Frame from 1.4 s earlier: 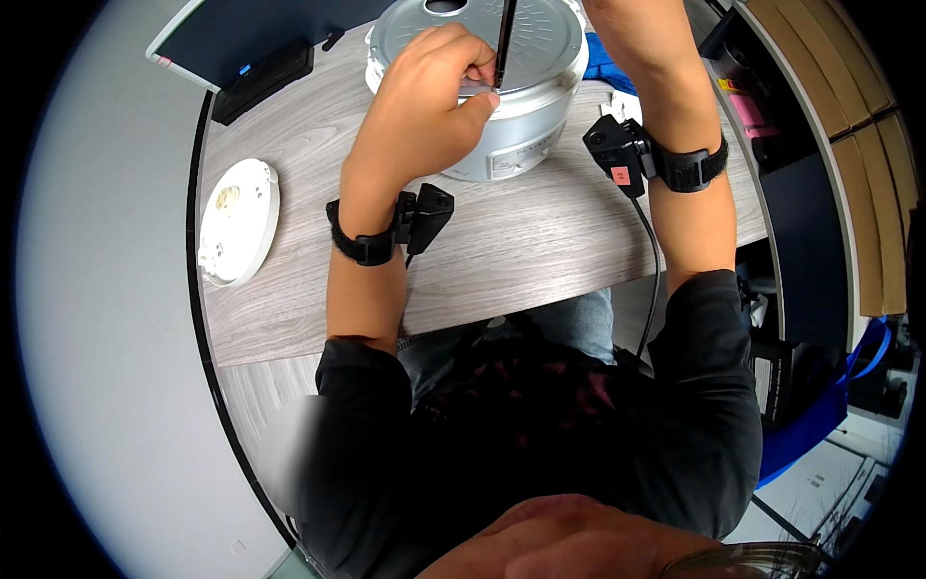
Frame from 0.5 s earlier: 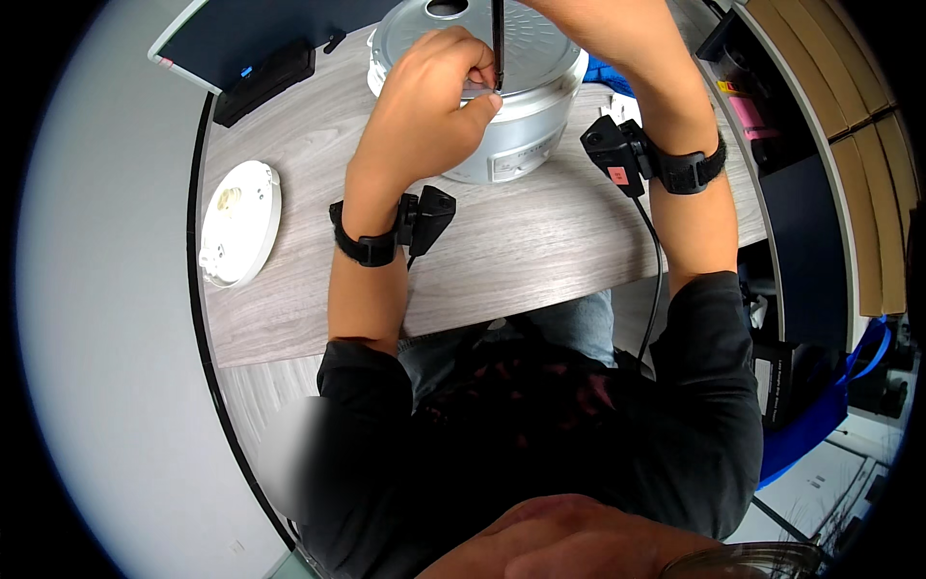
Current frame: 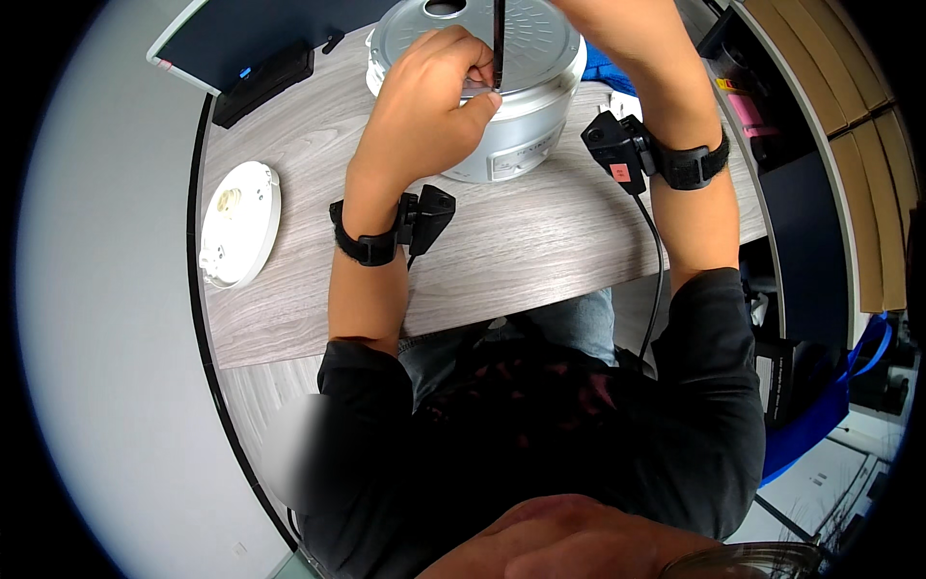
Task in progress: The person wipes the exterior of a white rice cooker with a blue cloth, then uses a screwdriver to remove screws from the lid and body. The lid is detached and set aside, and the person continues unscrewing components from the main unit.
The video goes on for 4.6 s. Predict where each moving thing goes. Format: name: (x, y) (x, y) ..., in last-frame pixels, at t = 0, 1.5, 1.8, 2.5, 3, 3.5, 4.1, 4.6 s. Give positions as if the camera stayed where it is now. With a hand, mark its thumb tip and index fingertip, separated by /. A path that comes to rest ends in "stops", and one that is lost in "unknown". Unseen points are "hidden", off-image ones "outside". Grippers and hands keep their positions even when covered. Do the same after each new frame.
gray-handled screwdriver: (499, 32) (520, 33) (538, 34) (734, 166) (704, 191) (707, 191) (708, 170) (551, 78)
left hand: (492, 96)/(484, 81) (497, 93)/(482, 76) (504, 95)/(500, 78) (645, 176)/(646, 172) (667, 175)/(662, 171) (678, 171)/(675, 171) (651, 189)/(666, 182) (458, 107)/(457, 42)
right hand: outside outside outside (745, 148)/(755, 133) (710, 178)/(713, 167) (710, 179)/(715, 167) (709, 154)/(714, 139) (519, 91)/(522, 29)

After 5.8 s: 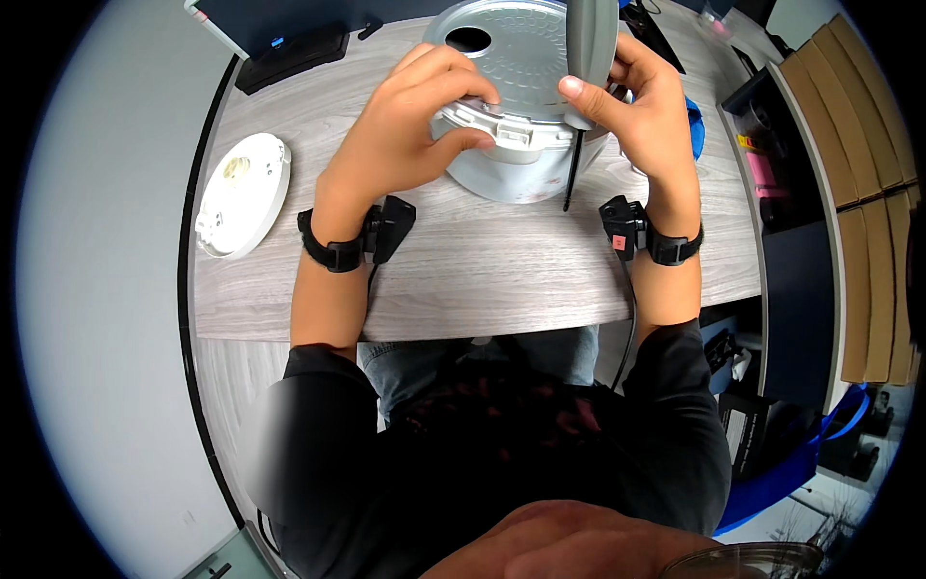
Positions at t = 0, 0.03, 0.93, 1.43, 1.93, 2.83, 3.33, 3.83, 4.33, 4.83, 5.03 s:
gray-handled screwdriver: (584, 98) (586, 99) (581, 21) (566, 30) (562, 31) (545, 25) (564, 21) (564, 20) (568, 21) (572, 26) (565, 40)
left hand: (490, 148)/(494, 101) (494, 148)/(497, 102) (551, 93)/(559, 87) (539, 87)/(545, 88) (549, 95)/(550, 89) (543, 102)/(524, 92) (547, 102)/(549, 89) (544, 99)/(547, 82) (541, 121)/(538, 98) (522, 123)/(520, 112) (521, 121)/(516, 112)
right hand: (550, 87)/(562, 52) (550, 86)/(562, 51) outside outside outside outside outside outside outside outside outside

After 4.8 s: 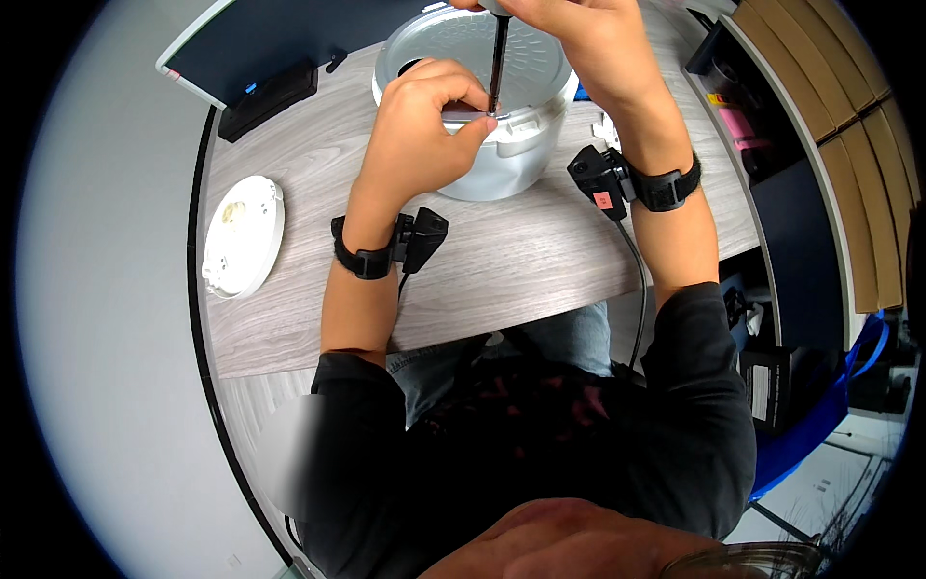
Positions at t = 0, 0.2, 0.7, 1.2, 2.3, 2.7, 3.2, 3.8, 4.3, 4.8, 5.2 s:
gray-handled screwdriver: (502, 25) (500, 40) (502, 31) (487, 53) (497, 57) (499, 58) (615, 95) (753, 218) (752, 226) (746, 224) (741, 226)
small silver screw: (491, 116) (490, 114) (493, 113) (491, 114) (492, 113) (494, 110) (521, 139) hidden hidden hidden hidden
left hand: (486, 123)/(481, 113) (485, 122)/(478, 114) (489, 121)/(480, 110) (489, 121)/(480, 106) (493, 120)/(485, 107) (497, 120)/(484, 106) (514, 146)/(513, 137) (639, 201)/(637, 197) (667, 200)/(660, 197) (665, 201)/(659, 195) (656, 204)/(666, 196)
right hand: outside outside outside (465, 5)/outside outside outside (644, 2)/outside (704, 179)/(709, 171) (695, 195)/(700, 188) stops

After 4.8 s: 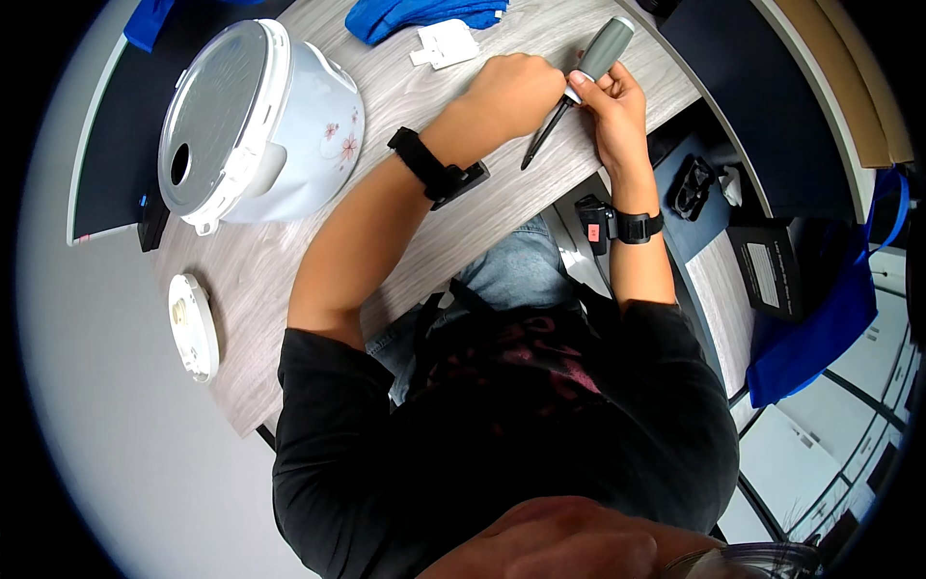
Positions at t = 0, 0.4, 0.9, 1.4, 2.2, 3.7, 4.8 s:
gray-handled screwdriver: (577, 88) (572, 92) (417, 106) (372, 112) (353, 108) stops
white rice cooker body: (289, 136) (289, 136) (289, 136) (289, 136) (273, 153) (222, 164) (222, 164)
round metal inner lid: (213, 117) (213, 117) (213, 117) (213, 117) (213, 117) (179, 118) (223, 248)
left hand: (543, 97)/(534, 94) (521, 108)/(530, 93) (415, 180)/(415, 166) (249, 180)/(212, 167) (256, 162)/(176, 154) (191, 199)/(156, 170) (265, 295)/(242, 275)
right hand: (568, 73)/(576, 63) (571, 69)/(578, 64) (443, 75)/(452, 53) (383, 86)/(398, 61) (371, 33)/(389, 27) (241, 103)/(218, 54) (260, 255)/(257, 215)

